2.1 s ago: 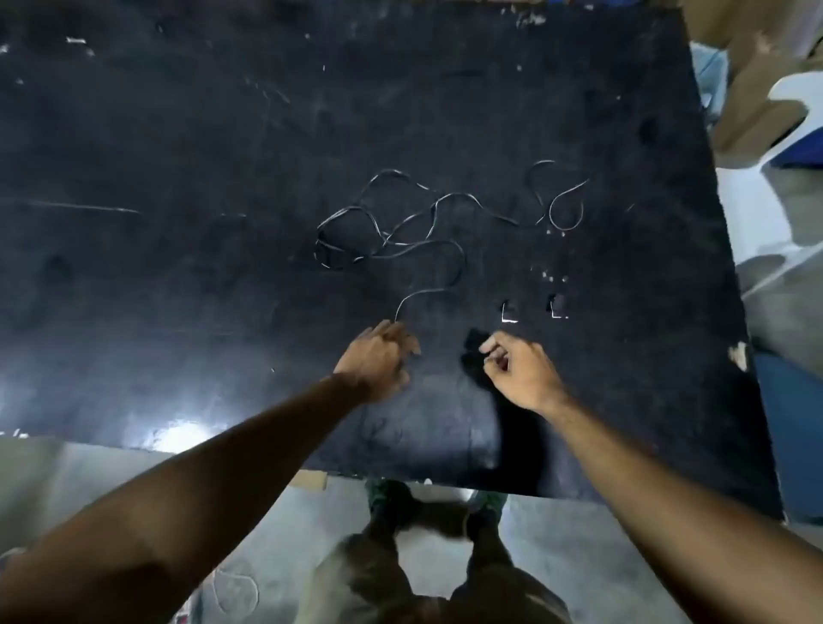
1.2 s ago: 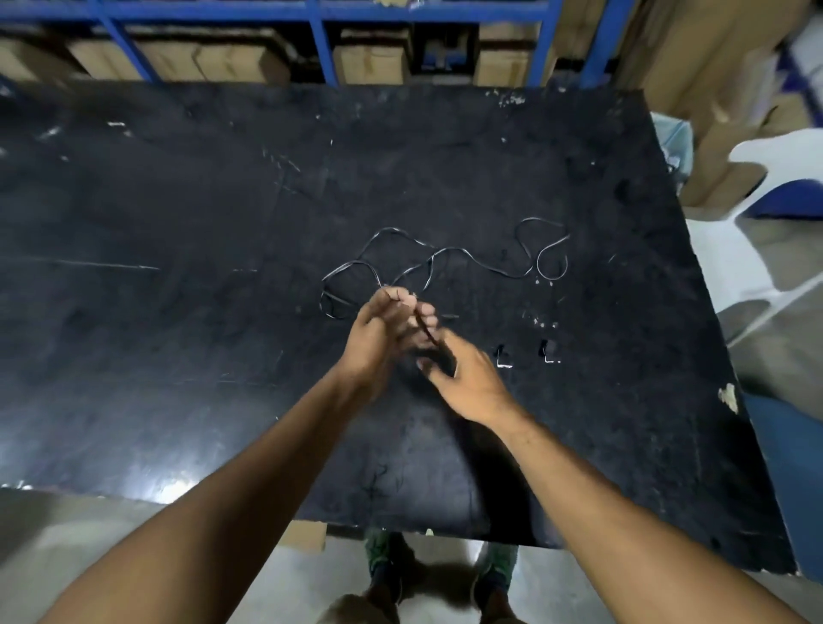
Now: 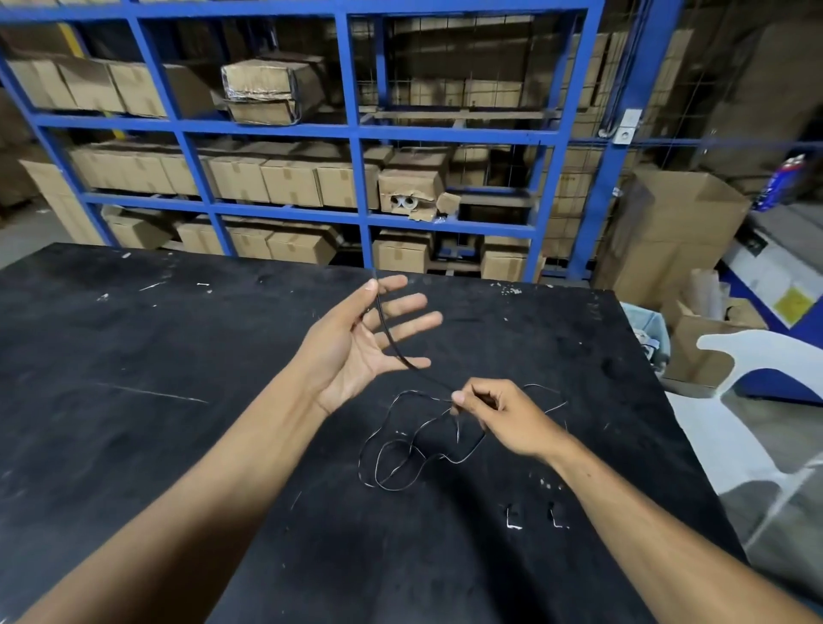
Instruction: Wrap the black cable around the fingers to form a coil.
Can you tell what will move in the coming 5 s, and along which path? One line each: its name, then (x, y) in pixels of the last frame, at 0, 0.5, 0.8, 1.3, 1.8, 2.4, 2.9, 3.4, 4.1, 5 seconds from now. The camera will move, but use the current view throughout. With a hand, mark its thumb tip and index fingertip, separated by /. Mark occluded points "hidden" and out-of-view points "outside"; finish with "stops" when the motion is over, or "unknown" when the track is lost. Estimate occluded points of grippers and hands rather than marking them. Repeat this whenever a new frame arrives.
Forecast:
black cable: (418, 431) (424, 435) (440, 449) (431, 414) (424, 373) (428, 347) (416, 371) (402, 312) (410, 387) (400, 328)
left hand: (380, 288)/(407, 288) (420, 303)/(448, 307) (456, 348)/(479, 366) (426, 325)/(449, 338) (385, 266)/(406, 258) (410, 262)/(439, 256) (419, 320)/(438, 329) (389, 258)/(413, 248) (418, 350)/(438, 356) (395, 284)/(419, 280)
right hand: (455, 390)/(459, 416) (462, 405)/(458, 421) (463, 389)/(483, 399) (443, 315)/(439, 321) (444, 352)/(431, 352) (437, 361)/(425, 378) (439, 310)/(444, 313) (432, 370)/(415, 372) (433, 309)/(435, 311) (414, 383)/(405, 403)

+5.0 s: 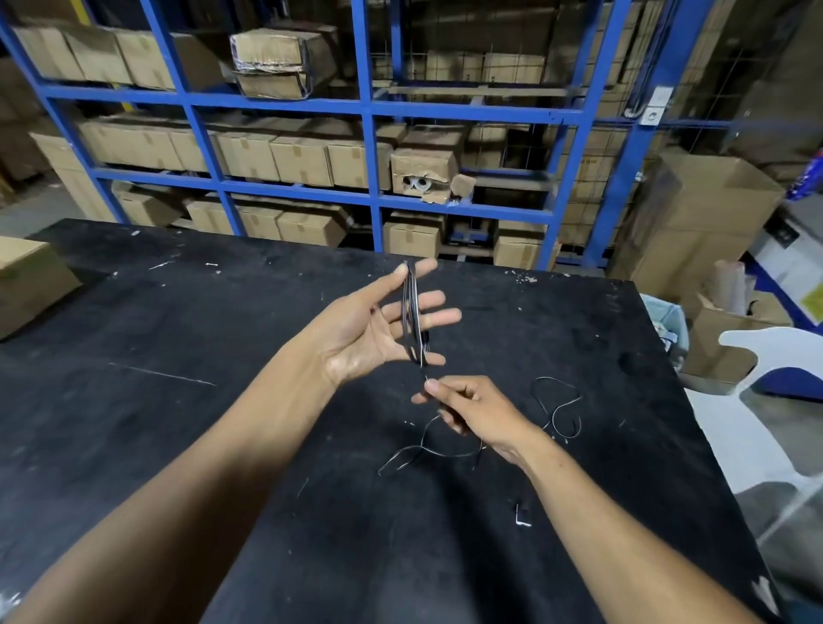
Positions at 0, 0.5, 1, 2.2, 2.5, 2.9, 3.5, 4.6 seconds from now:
black cable: (414, 322) (421, 374) (402, 322) (412, 375) (406, 368) (391, 316) (398, 306) (389, 325)
left hand: (411, 276)/(437, 272) (431, 329)/(453, 339) (389, 283)/(410, 282) (421, 330)/(444, 340) (411, 324)/(422, 339) (378, 290)/(396, 288) (379, 267)/(408, 269) (374, 277)/(407, 291)
right hand: (427, 380)/(417, 400) (434, 320)/(452, 315) (426, 327)/(408, 308) (427, 320)/(436, 318) (426, 312)/(420, 316) (403, 352)/(389, 333) (411, 383)/(396, 373) (415, 310)/(405, 338)

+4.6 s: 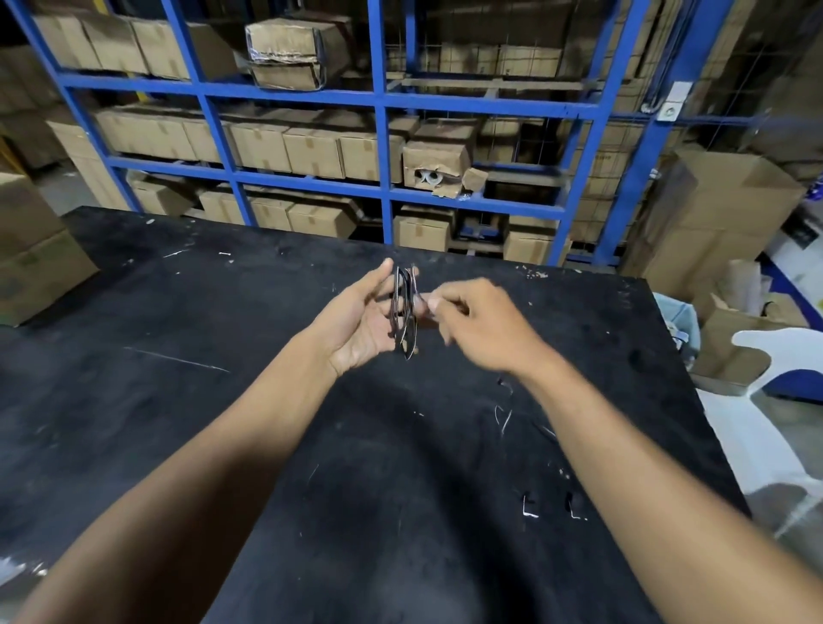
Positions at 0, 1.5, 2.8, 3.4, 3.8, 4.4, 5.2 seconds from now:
black cable: (405, 313) (412, 276) (387, 298) (384, 269) (411, 364) (387, 305) (407, 338)
left hand: (391, 265)/(423, 279) (398, 244)/(417, 249) (384, 262)/(402, 261) (374, 224)/(410, 220) (430, 342)/(451, 349) (378, 269)/(395, 266) (398, 301)/(426, 302)
right hand: (432, 297)/(422, 325) (438, 288)/(421, 267) (422, 269)/(406, 267) (434, 354)/(428, 362) (429, 323)/(460, 318) (420, 346)/(397, 320) (436, 338)/(441, 341)

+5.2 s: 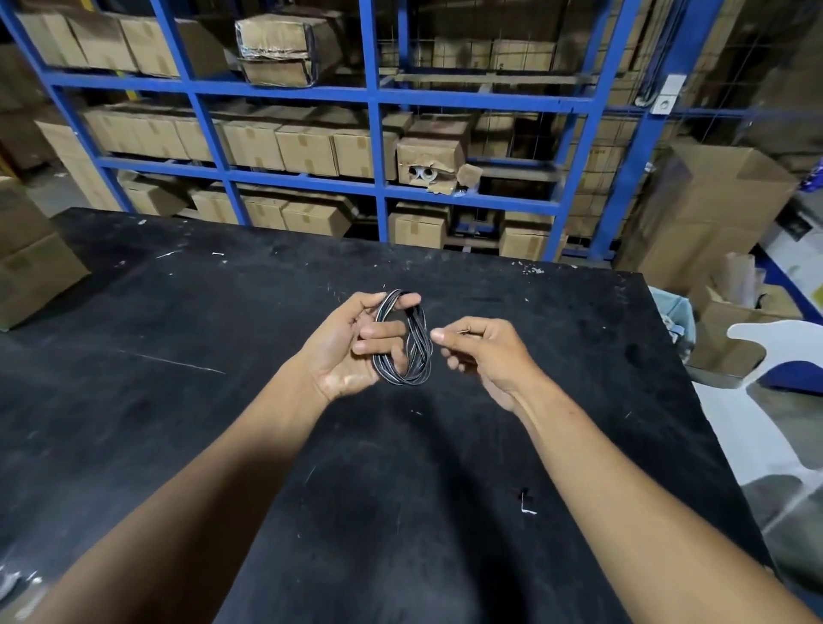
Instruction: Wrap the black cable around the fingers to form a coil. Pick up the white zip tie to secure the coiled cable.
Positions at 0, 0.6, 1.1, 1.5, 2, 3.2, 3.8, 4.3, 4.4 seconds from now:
black cable: (403, 338) (423, 349) (438, 367) (448, 380) (453, 374) (528, 438) (491, 467) (511, 465) (518, 459)
black tie with white tab: (526, 502) (526, 502) (526, 502) (526, 502) (526, 502) (526, 502) (529, 497) (538, 435) (541, 428)
left hand: (392, 301)/(421, 302) (405, 312)/(401, 333) (429, 318)/(419, 354) (442, 330)/(435, 368) (436, 334)/(434, 359) (506, 397)/(506, 422) (473, 431)/(469, 450) (500, 417)/(487, 443) (506, 408)/(495, 437)
right hand: (431, 337)/(437, 340) (435, 335)/(448, 333) (445, 354)/(453, 345) (448, 366)/(453, 354) (452, 351)/(451, 344) (574, 432)/(566, 426) (538, 501)/(531, 486) (540, 448)/(543, 439) (540, 439)/(547, 432)

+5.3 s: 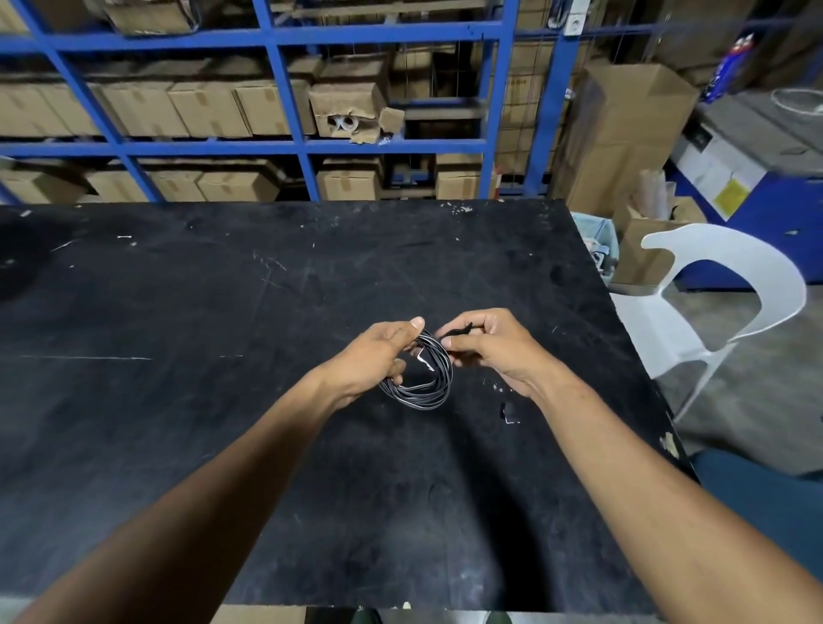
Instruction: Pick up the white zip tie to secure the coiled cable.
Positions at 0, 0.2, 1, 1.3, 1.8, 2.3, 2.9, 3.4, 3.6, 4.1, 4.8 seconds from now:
black cable: (417, 372) (418, 373) (418, 368) (418, 364) (419, 363) (426, 370) (438, 342) (442, 339) (441, 342) (444, 339) (455, 359)
black tie with white tab: (431, 351) (431, 351) (423, 349) (422, 342) (427, 341) (440, 347) (447, 322) (442, 316) (438, 328) (441, 322) (454, 327)
left hand: (424, 318)/(429, 351) (428, 319)/(431, 353) (414, 317)/(410, 353) (414, 310)/(409, 346) (417, 312)/(421, 350) (426, 320)/(431, 355) (422, 303)/(441, 327) (424, 296)/(439, 322) (423, 297)/(424, 330) (429, 302)/(437, 326) (433, 316)/(442, 342)
right hand: (445, 346)/(438, 340) (447, 343)/(437, 341) (435, 341)/(438, 343) (435, 350)/(435, 349) (440, 348)/(437, 346) (456, 341)/(453, 346) (468, 323)/(460, 316) (463, 318)/(457, 313) (456, 330)/(450, 326) (449, 337)/(451, 323) (465, 324)/(463, 329)

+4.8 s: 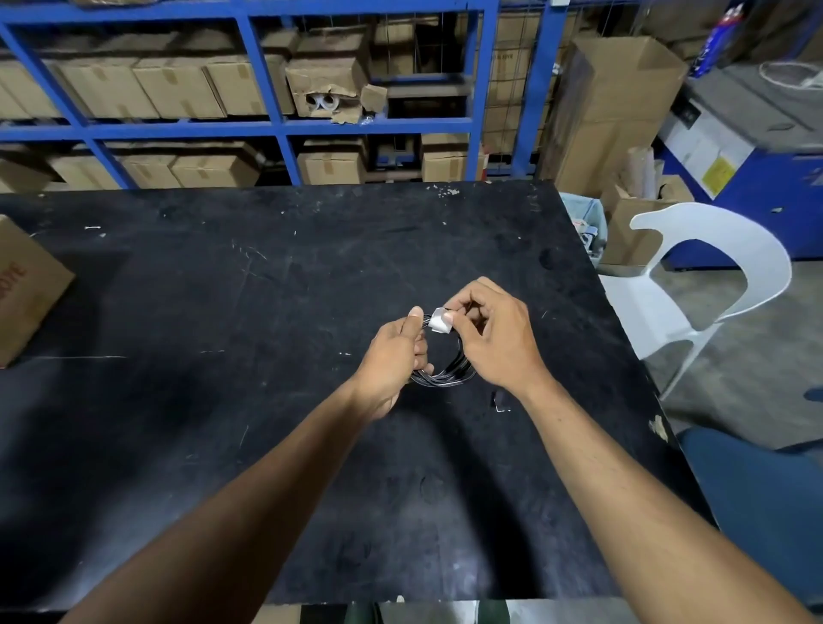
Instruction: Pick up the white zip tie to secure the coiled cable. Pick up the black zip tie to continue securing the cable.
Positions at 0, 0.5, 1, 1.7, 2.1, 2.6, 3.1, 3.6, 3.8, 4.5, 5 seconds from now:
black cable: (442, 354) (443, 364) (432, 381) (438, 364) (447, 338) (445, 317) (444, 317) (426, 322) stops
black tie with white tab: (441, 320) (441, 331) (420, 353) (422, 337) (425, 306) (423, 282) (420, 286) (399, 297) (397, 294) (419, 295) (404, 293)
black tie with white tab: (499, 401) (499, 401) (501, 395) (488, 388) (457, 348) (452, 330) (456, 333) (437, 337) (435, 336) (429, 347) (429, 342)
left hand: (419, 309)/(429, 337) (417, 327)/(419, 350) (403, 357)/(415, 372) (405, 339)/(407, 364) (415, 314)/(411, 338) (414, 295)/(414, 313) (414, 299)/(421, 316) (390, 307)/(404, 325) (389, 302)/(399, 317) (401, 296)/(411, 322) (391, 301)/(402, 318)
right hand: (453, 316)/(451, 322) (473, 313)/(467, 311) (492, 414)/(502, 389) (491, 391)/(496, 389) (461, 361)/(469, 359) (450, 353)/(454, 342) (449, 350)/(453, 331) (442, 359)/(447, 351) (454, 363)/(444, 348) (446, 350)/(445, 347) (455, 340)/(446, 345)

